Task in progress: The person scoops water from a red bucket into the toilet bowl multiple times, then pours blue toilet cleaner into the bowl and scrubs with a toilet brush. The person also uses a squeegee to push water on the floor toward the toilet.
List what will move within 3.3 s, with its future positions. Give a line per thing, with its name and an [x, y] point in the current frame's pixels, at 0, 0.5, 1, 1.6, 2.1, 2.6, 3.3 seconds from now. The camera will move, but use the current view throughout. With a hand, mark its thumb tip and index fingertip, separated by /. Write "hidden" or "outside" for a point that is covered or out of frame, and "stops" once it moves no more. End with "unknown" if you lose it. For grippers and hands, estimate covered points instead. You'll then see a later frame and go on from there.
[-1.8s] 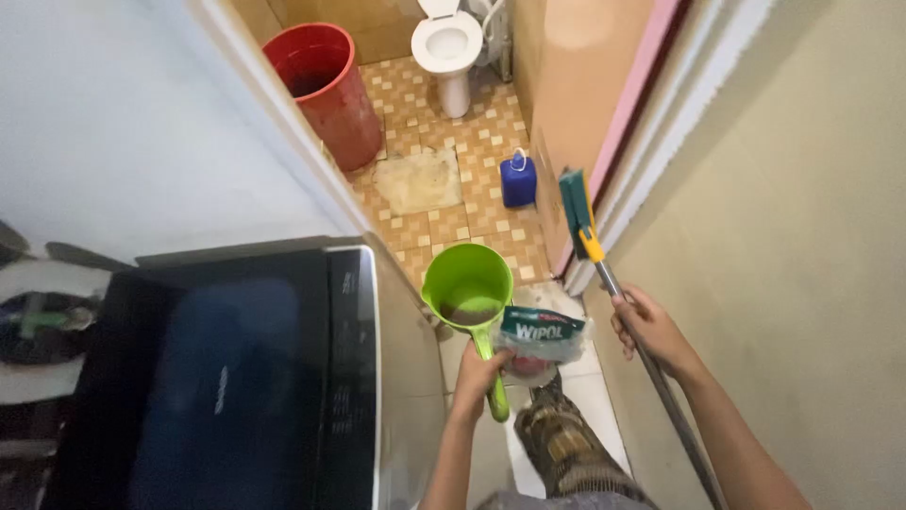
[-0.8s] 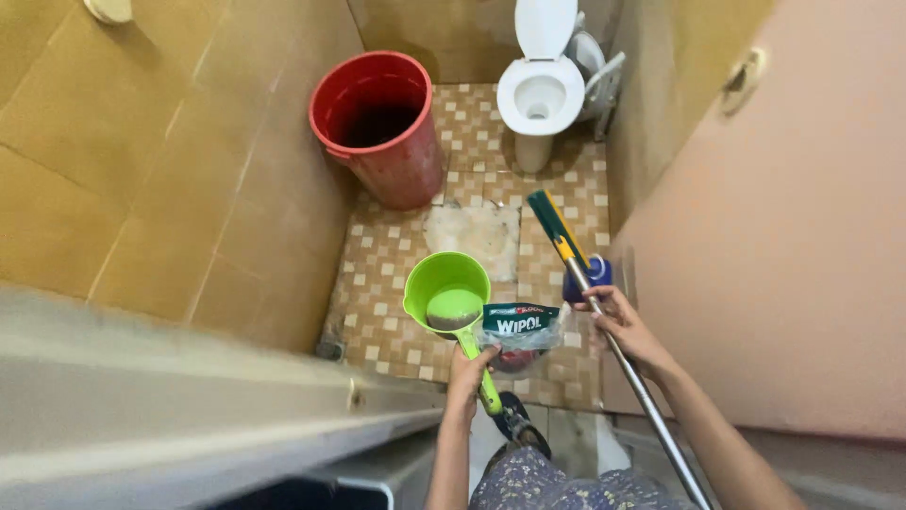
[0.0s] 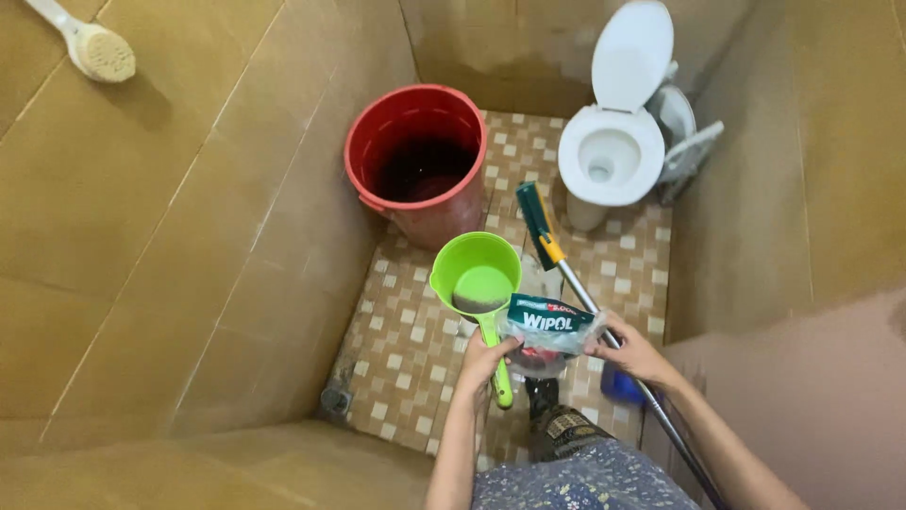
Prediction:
green plastic water dipper: [477, 279] [481, 181] [440, 170] [409, 159] [425, 152] [416, 159] [416, 159]
Wipol cleaner pouch: [549, 330] [533, 195] [522, 105] [485, 79] [506, 57] [500, 38] [462, 76]
long-handled green and yellow squeegee brush: [617, 347] [586, 213] [559, 111] [535, 88] [558, 65] [547, 37] [530, 34]
left hand: [518, 339]/[512, 326] [500, 206]/[495, 202] [443, 164]/[446, 175] [414, 142]/[419, 151] [427, 135]/[419, 142] [490, 53]/[472, 44] [453, 92]/[451, 89]
right hand: [586, 353]/[587, 340] [563, 197]/[560, 192] [546, 102]/[546, 105] [511, 74]/[507, 72] [530, 49]/[527, 46] [525, 28]/[525, 37] [508, 17]/[510, 6]

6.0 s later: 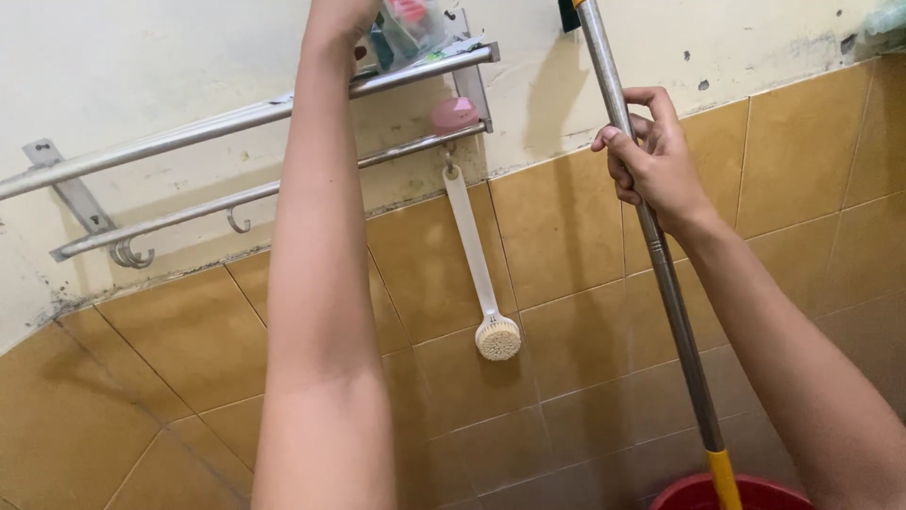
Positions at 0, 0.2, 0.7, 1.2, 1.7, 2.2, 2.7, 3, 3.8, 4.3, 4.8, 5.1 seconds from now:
Wipol cleaner pouch: hidden [412, 21] outside hidden hidden hidden hidden hidden hidden hidden hidden hidden
long-handled green and yellow squeegee brush: [653, 234] [639, 229] [642, 234] [709, 326] outside outside outside outside outside outside outside outside
right hand: [605, 128]/[617, 101] [599, 128]/[613, 101] [597, 124]/[611, 96] [654, 210]/[667, 182] [813, 369]/[829, 351] outside outside outside outside outside outside outside

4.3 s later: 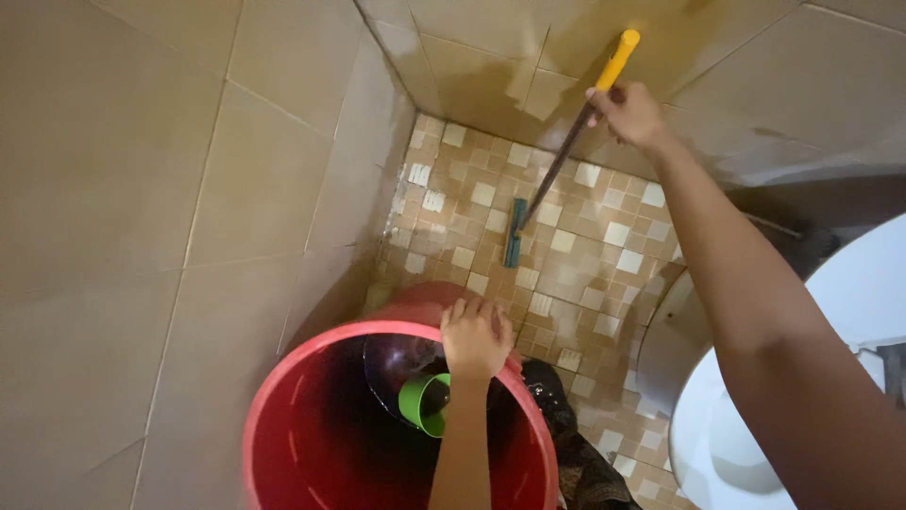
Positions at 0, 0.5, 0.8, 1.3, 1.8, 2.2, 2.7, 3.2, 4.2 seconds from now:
green plastic water dipper: [426, 402] [426, 402] [426, 402] [426, 402] [402, 401] [391, 334] [362, 414] outside outside
left hand: [503, 312]/[496, 309] [504, 315]/[494, 310] [470, 331]/[462, 307] [360, 497]/[346, 478] [366, 493]/[350, 481] [371, 488]/[356, 477] [375, 482]/[367, 473] outside outside
right hand: [589, 93]/[593, 102] [579, 115]/[607, 96] [523, 299]/[512, 272] [471, 354]/[462, 348] [453, 368]/[447, 357] [453, 338]/[443, 326] [415, 381]/[432, 396] outside/[509, 504] outside

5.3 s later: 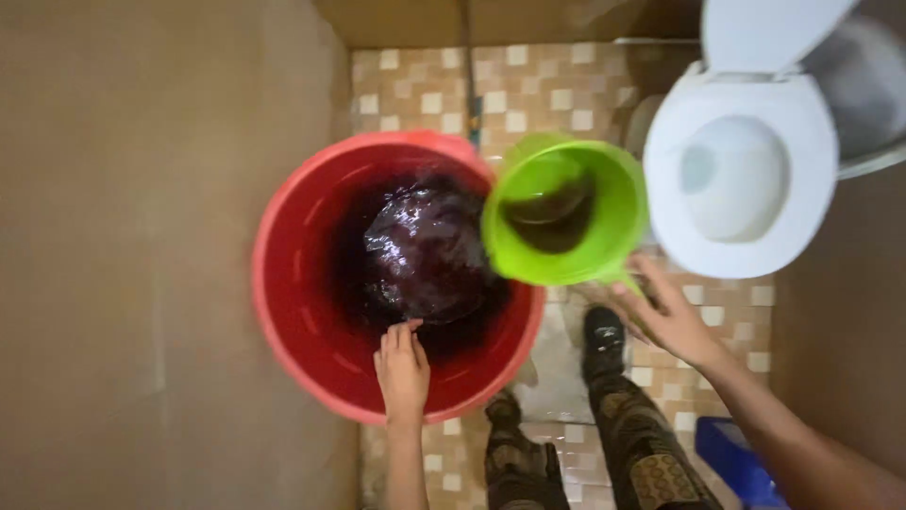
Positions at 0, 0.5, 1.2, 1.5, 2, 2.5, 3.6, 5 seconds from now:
green plastic water dipper: [565, 213] [433, 229] [376, 271] [374, 258] [664, 264] [878, 250] [612, 206] [446, 236]
left hand: [416, 338]/[417, 322] [344, 342]/[342, 338] [341, 336]/[336, 343] [354, 339]/[349, 347] [486, 287]/[487, 276] [614, 264]/[604, 258] [460, 325]/[461, 314] [360, 346]/[359, 343]
right hand: [615, 286]/[610, 277] [449, 265]/[450, 240] [406, 289]/[417, 296] [420, 296]/[424, 301] [720, 388]/[699, 359] [806, 292]/[828, 300] [654, 304]/[645, 294] [475, 275]/[474, 256]

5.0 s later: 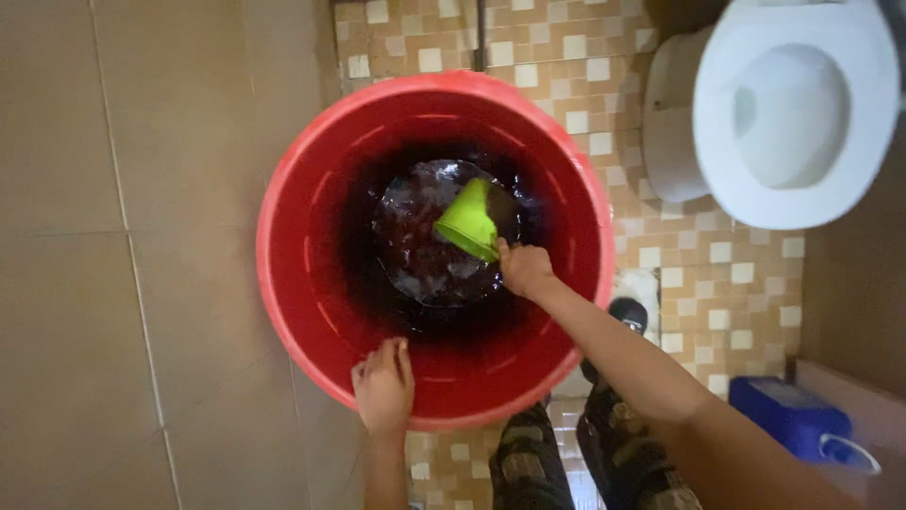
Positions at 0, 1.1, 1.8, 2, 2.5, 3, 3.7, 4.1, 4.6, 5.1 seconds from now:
green plastic water dipper: [477, 220] [419, 265] [789, 247] [828, 257] [810, 131] [754, 236] [815, 186] [382, 221] [390, 265] [390, 265]
left hand: [400, 346]/[396, 342] [396, 339]/[387, 348] [730, 218]/[723, 187] [767, 217]/[772, 178] [720, 238]/[725, 215] [672, 294]/[674, 274] [575, 358]/[581, 342] [535, 390]/[536, 360] [658, 394]/[663, 385] [829, 427]/[836, 426]
right hand: [509, 261]/[506, 241] [511, 303]/[512, 305] outside outside outside [862, 284]/[870, 295] [770, 339]/[796, 333] [515, 389]/[520, 363] [772, 425]/[773, 410] [837, 502]/[855, 491]

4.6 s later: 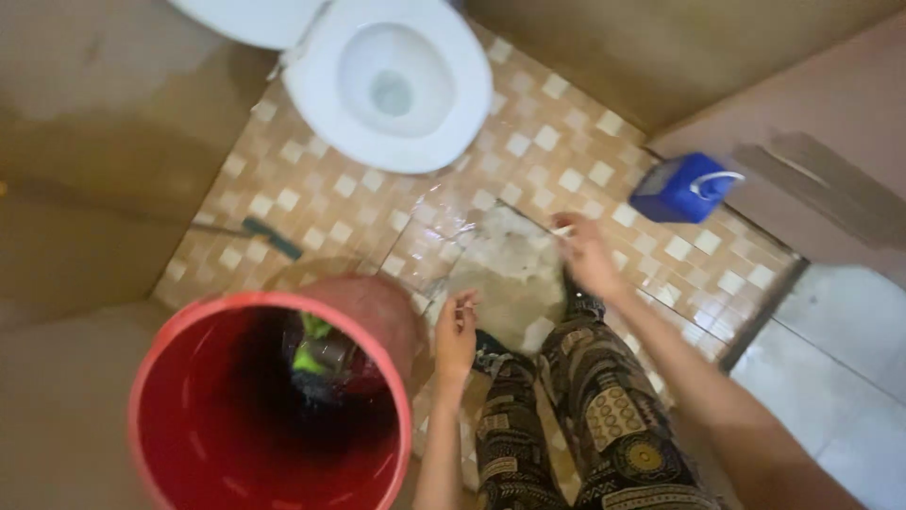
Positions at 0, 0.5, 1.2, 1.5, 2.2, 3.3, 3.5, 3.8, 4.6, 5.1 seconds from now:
blue cleaner jug with white handle: [682, 188] [682, 188] [694, 184] [638, 206] [424, 269] outside [427, 21] [415, 45] [409, 25] [411, 24]
left hand: [470, 305]/[472, 293] [614, 190]/[623, 180] [609, 196]/[617, 184] [625, 222]/[619, 192] [404, 266]/[392, 266] outside outside [359, 0]/[358, 16] [417, 42]/outside [436, 29]/outside
right hand: [558, 241]/[555, 227] [751, 191]/[757, 167] [699, 193]/[693, 190] [677, 220]/[679, 227] [476, 237]/[484, 190] outside outside [425, 30]/outside [393, 18]/outside [447, 34]/[413, 21]

